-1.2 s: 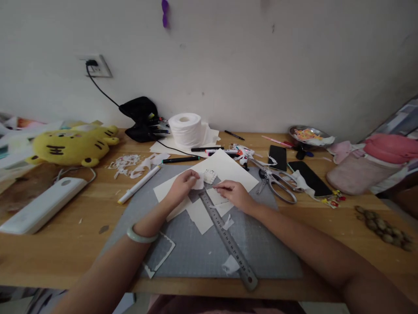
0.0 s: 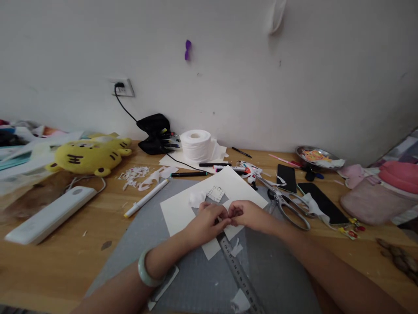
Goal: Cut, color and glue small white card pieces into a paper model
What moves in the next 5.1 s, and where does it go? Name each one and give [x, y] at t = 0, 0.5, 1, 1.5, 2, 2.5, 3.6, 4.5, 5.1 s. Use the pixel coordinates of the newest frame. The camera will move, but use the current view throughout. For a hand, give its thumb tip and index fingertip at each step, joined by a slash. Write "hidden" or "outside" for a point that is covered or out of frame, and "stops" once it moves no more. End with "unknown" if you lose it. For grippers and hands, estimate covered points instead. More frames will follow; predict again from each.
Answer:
black marker with teal end: [189, 174] [189, 174] [188, 173] [214, 168] [271, 222] [263, 212] [261, 213] [262, 215] [285, 261]
left hand: [230, 222]/[227, 225] [223, 217]/[225, 220] [222, 219]/[227, 223] [224, 224]/[228, 227] [241, 236]/[243, 239] [240, 239]/[244, 244] [235, 233]/[239, 238] [241, 244]/[246, 240] [247, 250]/[250, 243]
right hand: [229, 224]/[230, 219] [231, 205]/[228, 207] [203, 176]/[198, 176] [225, 165]/[224, 165] [263, 226]/[262, 229] [261, 217]/[253, 222] [260, 214]/[253, 219] [261, 218]/[254, 221] [254, 255]/[249, 253]

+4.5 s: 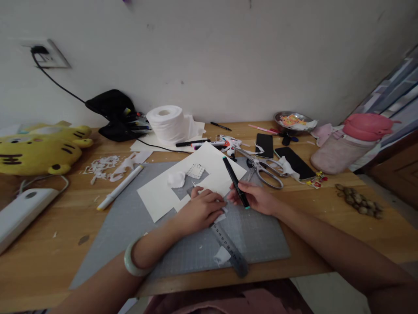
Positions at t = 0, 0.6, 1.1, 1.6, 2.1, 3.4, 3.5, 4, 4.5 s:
black marker with teal end: [236, 182] [253, 219] [257, 230] [253, 226] [233, 209] [246, 215] [245, 216] [236, 211] [229, 202]
left hand: [222, 211]/[227, 207] [226, 215]/[229, 209] [239, 235]/[238, 230] [238, 232]/[238, 230] [226, 213]/[218, 205] [229, 220]/[217, 223] [229, 219]/[217, 223] [221, 214]/[219, 207] [211, 205]/[210, 202]
right hand: [237, 185]/[232, 189] [230, 218]/[226, 218] [235, 233]/[244, 247] [238, 224]/[243, 237] [231, 209]/[226, 203] [223, 226]/[227, 224] [223, 225]/[226, 222] [231, 212]/[226, 207] [239, 203]/[235, 199]

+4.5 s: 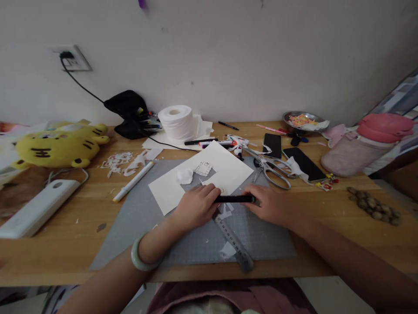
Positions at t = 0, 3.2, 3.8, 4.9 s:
black marker with teal end: [236, 199] [249, 196] [267, 187] [268, 192]
black marker cap: hidden [219, 210] [210, 211] [214, 197]
left hand: [218, 201]/[216, 199] [220, 219]/[221, 214] [210, 213]/[215, 214] [217, 199]/[224, 196]
right hand: [246, 202]/[241, 197] [247, 176]/[245, 180] [246, 182]/[245, 187] [245, 185]/[244, 189]

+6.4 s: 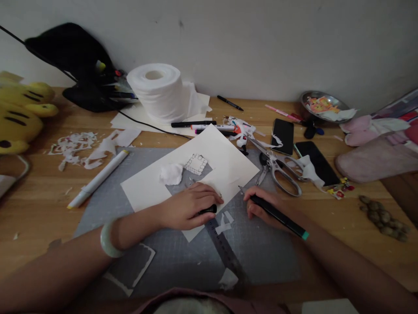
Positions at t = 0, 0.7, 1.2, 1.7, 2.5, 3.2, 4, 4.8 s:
black marker with teal end: [276, 214] [274, 208] [274, 208] [274, 208] [276, 209] [285, 214] [276, 210] [270, 205]
black marker cap: [210, 209] [209, 208] [209, 209] [209, 208] [209, 207] [208, 216] [210, 220] [208, 225]
left hand: [216, 216]/[221, 211] [216, 216]/[219, 213] [217, 216]/[221, 212] [216, 215]/[221, 211] [217, 214]/[222, 210] [215, 226]/[220, 219] [217, 230]/[223, 225] [212, 233]/[218, 232]
right hand: [247, 205]/[246, 202] [247, 202]/[246, 200] [248, 200]/[245, 199] [247, 201]/[245, 200] [252, 204]/[242, 196] [245, 208]/[242, 210] [239, 214]/[248, 212] [237, 213]/[246, 214]

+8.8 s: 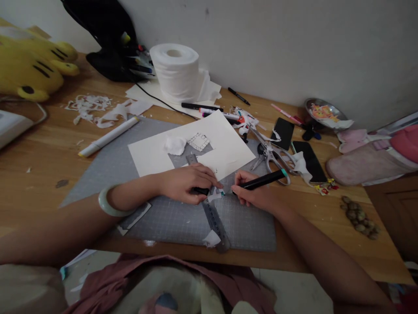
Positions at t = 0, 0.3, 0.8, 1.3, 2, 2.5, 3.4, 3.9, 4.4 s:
black marker with teal end: [259, 181] [260, 182] [260, 181] [261, 182] [261, 181] [259, 184] [245, 210] [231, 211] [238, 198]
left hand: [205, 198]/[208, 200] [205, 198]/[209, 200] [204, 198]/[209, 200] [205, 198]/[209, 200] [206, 199]/[209, 199] [208, 198]/[210, 199] [207, 200]/[213, 199] [208, 199]/[214, 198] [207, 200]/[218, 198]
right hand: [229, 188]/[236, 189] [229, 187]/[237, 188] [230, 187]/[237, 187] [230, 186]/[237, 187] [231, 187]/[237, 187] [229, 190]/[236, 190] [225, 195]/[224, 190] [223, 198]/[221, 200] [233, 190]/[233, 181]

